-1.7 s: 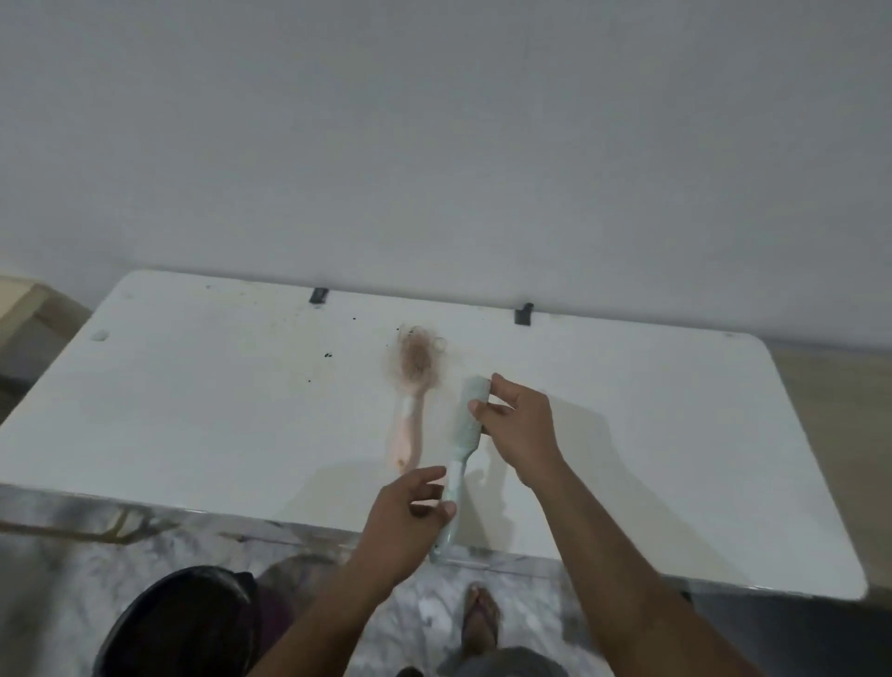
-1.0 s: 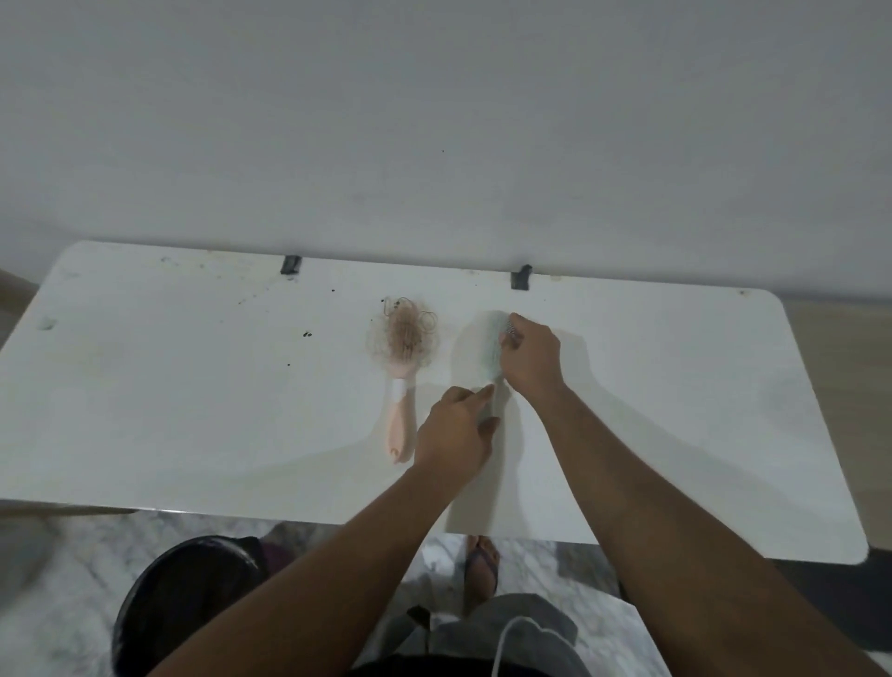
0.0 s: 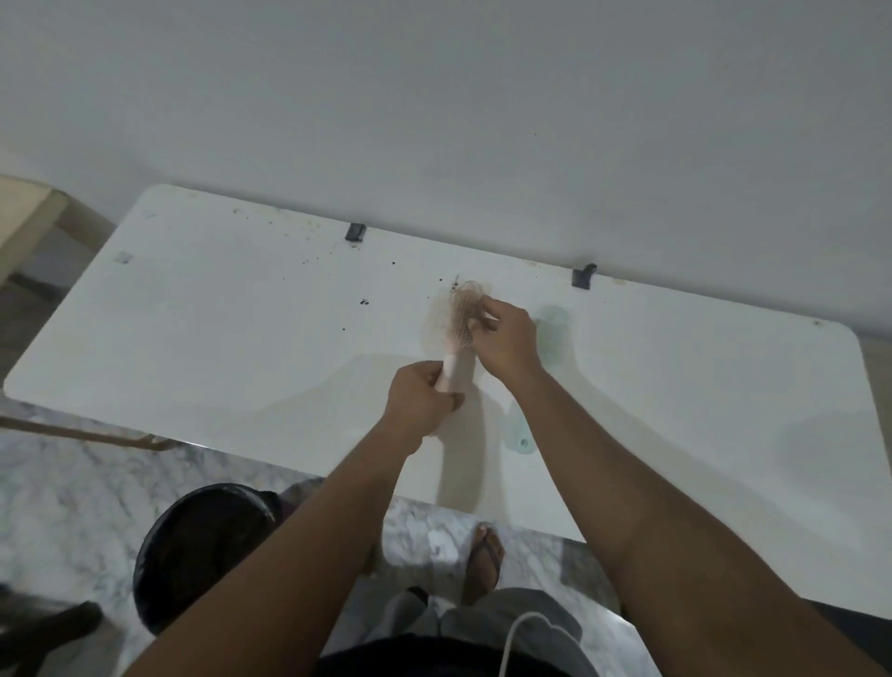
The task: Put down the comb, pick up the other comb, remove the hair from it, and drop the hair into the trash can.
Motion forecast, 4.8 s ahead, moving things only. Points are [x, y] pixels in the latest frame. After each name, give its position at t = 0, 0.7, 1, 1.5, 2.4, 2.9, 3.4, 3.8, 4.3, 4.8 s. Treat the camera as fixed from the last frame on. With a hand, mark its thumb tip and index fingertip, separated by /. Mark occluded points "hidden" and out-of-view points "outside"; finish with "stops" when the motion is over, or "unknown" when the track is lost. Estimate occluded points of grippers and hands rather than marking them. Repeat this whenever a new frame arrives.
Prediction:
pink hairbrush: [453, 360] [281, 410] [116, 519] [192, 599] [173, 639] [180, 632] [187, 627] [193, 619] [170, 629] [172, 625]
clump of brown hair: [461, 311] [276, 342] [105, 444] [172, 555] [150, 601] [142, 579] hidden hidden hidden hidden
left hand: [456, 401]/[455, 385] [272, 467]/[286, 433] [98, 586]/[115, 541] [190, 636]/[188, 610] [170, 668]/[174, 647] [180, 649]/[187, 635] [185, 649]/[190, 634] [191, 644]/[194, 630] [173, 649]/[176, 633] [175, 648]/[174, 632]
right hand: [475, 323]/[473, 303] [286, 362]/[276, 335] [96, 478]/[84, 444] [171, 575]/[166, 550] [159, 625]/[135, 603] [122, 586]/[116, 587] [213, 602]/[178, 568] [165, 590]/[162, 584] [224, 541]/[226, 542] [204, 610]/[200, 562]

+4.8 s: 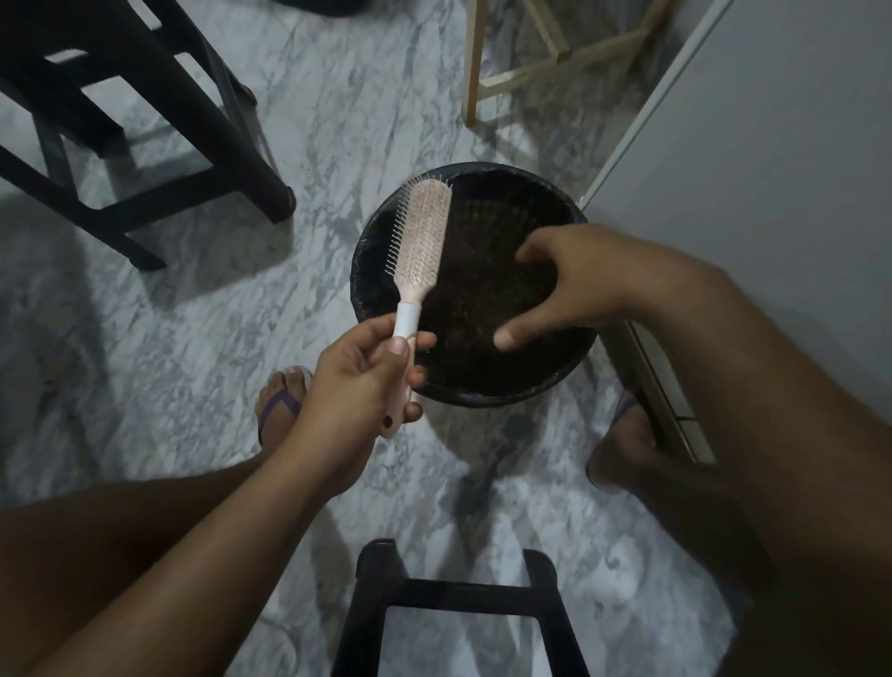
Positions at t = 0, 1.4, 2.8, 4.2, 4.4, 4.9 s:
pink hairbrush: [410, 304] [436, 310] [433, 318] [467, 321] [469, 311] [404, 285]
left hand: [402, 342]/[416, 319] [421, 353]/[433, 325] [428, 358]/[435, 332] [450, 375]/[463, 336] [447, 367]/[461, 328] [403, 340]/[412, 311]
right hand: [496, 345]/[519, 267] [449, 184]/[459, 143] [458, 266]/[458, 257] [475, 176]/[475, 190] [482, 147]/[476, 160] [490, 279]/[488, 276]

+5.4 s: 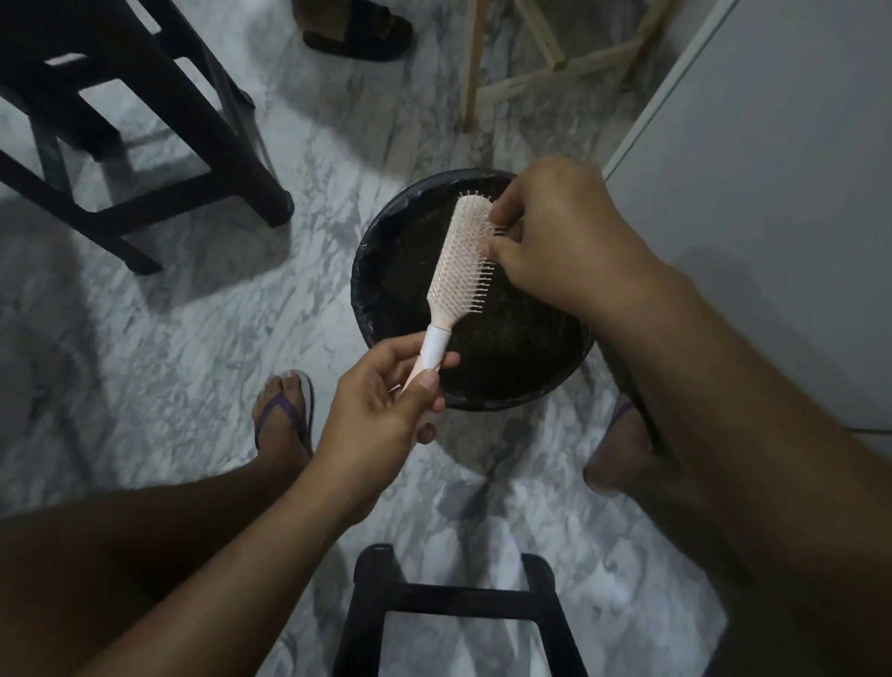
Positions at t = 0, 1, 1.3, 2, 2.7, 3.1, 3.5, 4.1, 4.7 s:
pink hairbrush: [442, 322] [448, 317] [468, 332] [455, 305] [464, 308] [464, 304] [462, 299] [460, 314] [471, 313]
left hand: [431, 371]/[441, 342] [442, 379]/[452, 332] [455, 398]/[470, 336] [448, 371]/[460, 321] [458, 378]/[471, 321] [455, 377]/[465, 318] [454, 375]/[461, 311] [450, 387]/[457, 327] [450, 390]/[459, 321]
right hand: [477, 234]/[493, 214] [492, 216]/[484, 213] [473, 260]/[476, 227] [557, 105]/[549, 135] [501, 211]/[502, 232] [535, 170]/[535, 185] [507, 200]/[505, 199] [590, 105]/[578, 120] [527, 190]/[524, 195]

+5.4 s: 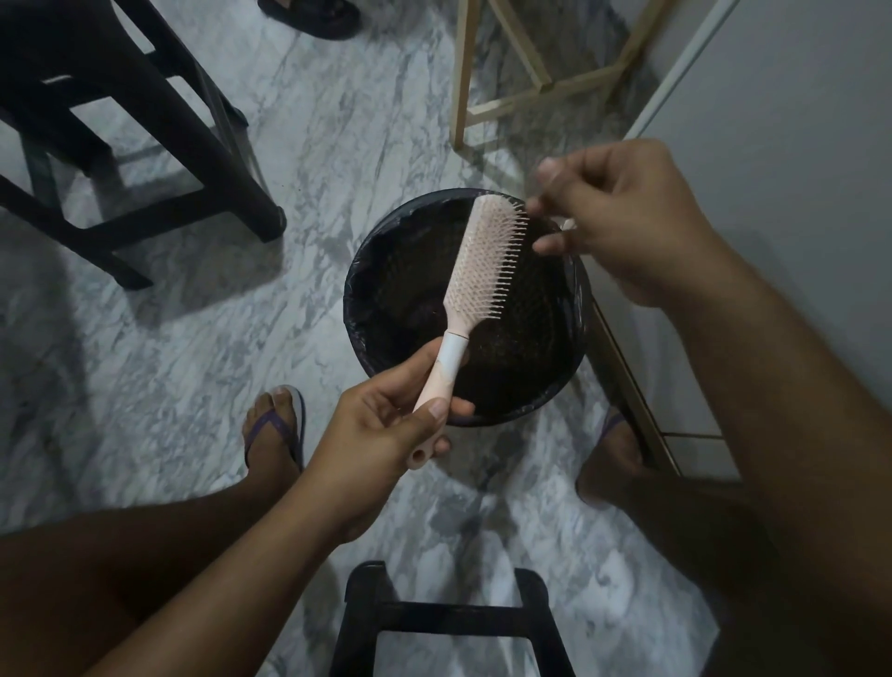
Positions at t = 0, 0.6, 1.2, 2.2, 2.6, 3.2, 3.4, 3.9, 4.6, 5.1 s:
pink hairbrush: [457, 331] [463, 344] [463, 344] [471, 344] [449, 334] [452, 338] [451, 326] [420, 300] [420, 303] [432, 320]
left hand: [444, 408]/[453, 344] [445, 417]/[457, 353] [449, 422]/[462, 360] [452, 422]/[465, 360] [440, 412]/[450, 349] [442, 412]/[447, 351] [443, 403]/[448, 342] [420, 380]/[423, 317] [418, 380]/[421, 321] [428, 392]/[432, 334]
right hand: [542, 166]/[537, 193] [507, 242]/[514, 222] [566, 147]/[553, 172] [516, 170]/[517, 189] [530, 165]/[525, 179] [489, 244]/[494, 253] [509, 202]/[505, 222] [482, 397]/[478, 358] [505, 287]/[478, 251] [453, 264]/[466, 238]

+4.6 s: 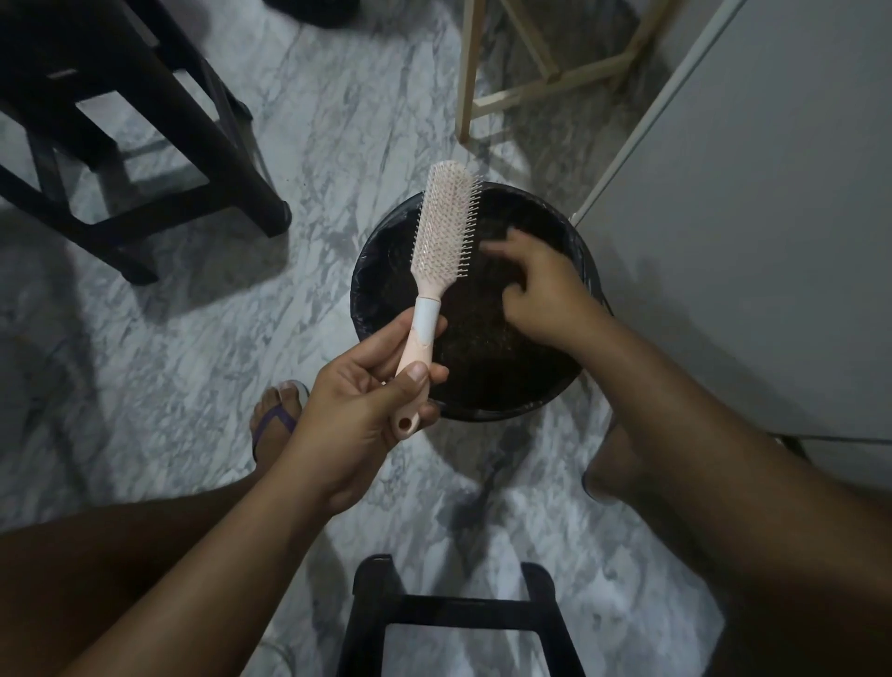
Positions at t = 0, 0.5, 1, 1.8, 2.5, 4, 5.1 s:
pink hairbrush: [429, 297] [441, 315] [457, 334] [472, 341] [463, 323] [454, 351] [463, 337]
left hand: [428, 376]/[430, 316] [438, 388]/[442, 329] [459, 405]/[464, 345] [466, 414]/[470, 350] [462, 404]/[465, 336] [462, 412]/[471, 364] [464, 406]/[476, 353]
right hand: [514, 282]/[486, 245] [463, 258]/[476, 231] [488, 252]/[496, 257] [516, 233]/[509, 238] [572, 150]/[561, 170] [466, 275]/[470, 258] [505, 219]/[507, 190]

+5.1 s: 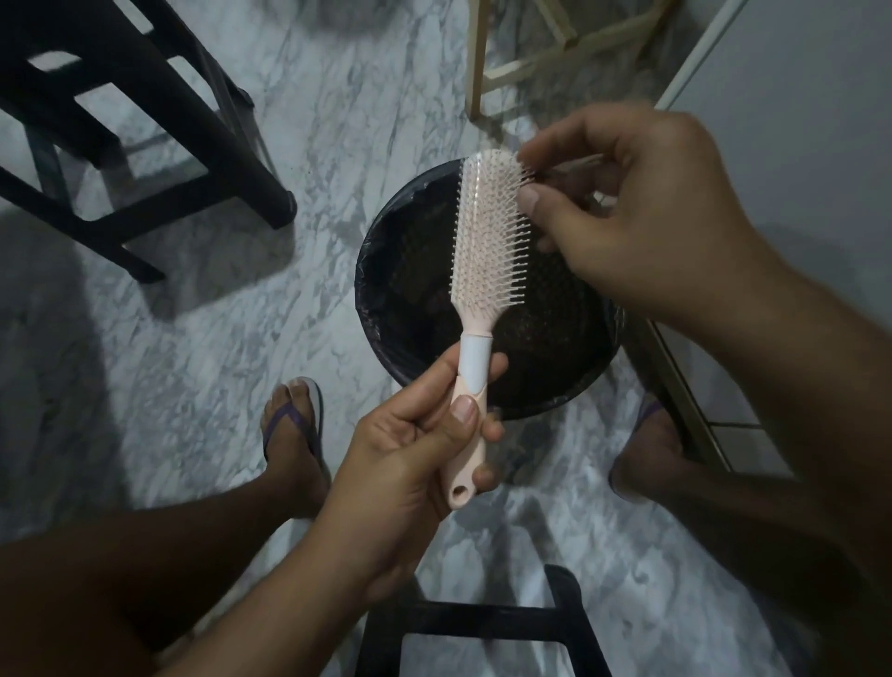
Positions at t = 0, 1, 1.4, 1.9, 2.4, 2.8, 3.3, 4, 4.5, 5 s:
pink hairbrush: [477, 329] [488, 336] [494, 354] [496, 342] [505, 349] [504, 356] [466, 334] [462, 320] [484, 348] [481, 334]
left hand: [479, 412]/[492, 348] [483, 416]/[492, 345] [488, 430]/[500, 360] [490, 429]/[498, 353] [496, 436]/[502, 360] [494, 442]/[506, 370] [469, 410]/[482, 349] [476, 398]/[472, 337] [489, 429]/[498, 359] [479, 411]/[487, 345]
right hand: [524, 188]/[524, 154] [579, 95]/[563, 96] [533, 180]/[526, 162] [559, 139]/[542, 116] [586, 96]/[578, 117] [557, 143]/[555, 133] [543, 167]/[531, 142] [508, 138]/[505, 140] [519, 211]/[524, 218] [564, 105]/[561, 146]

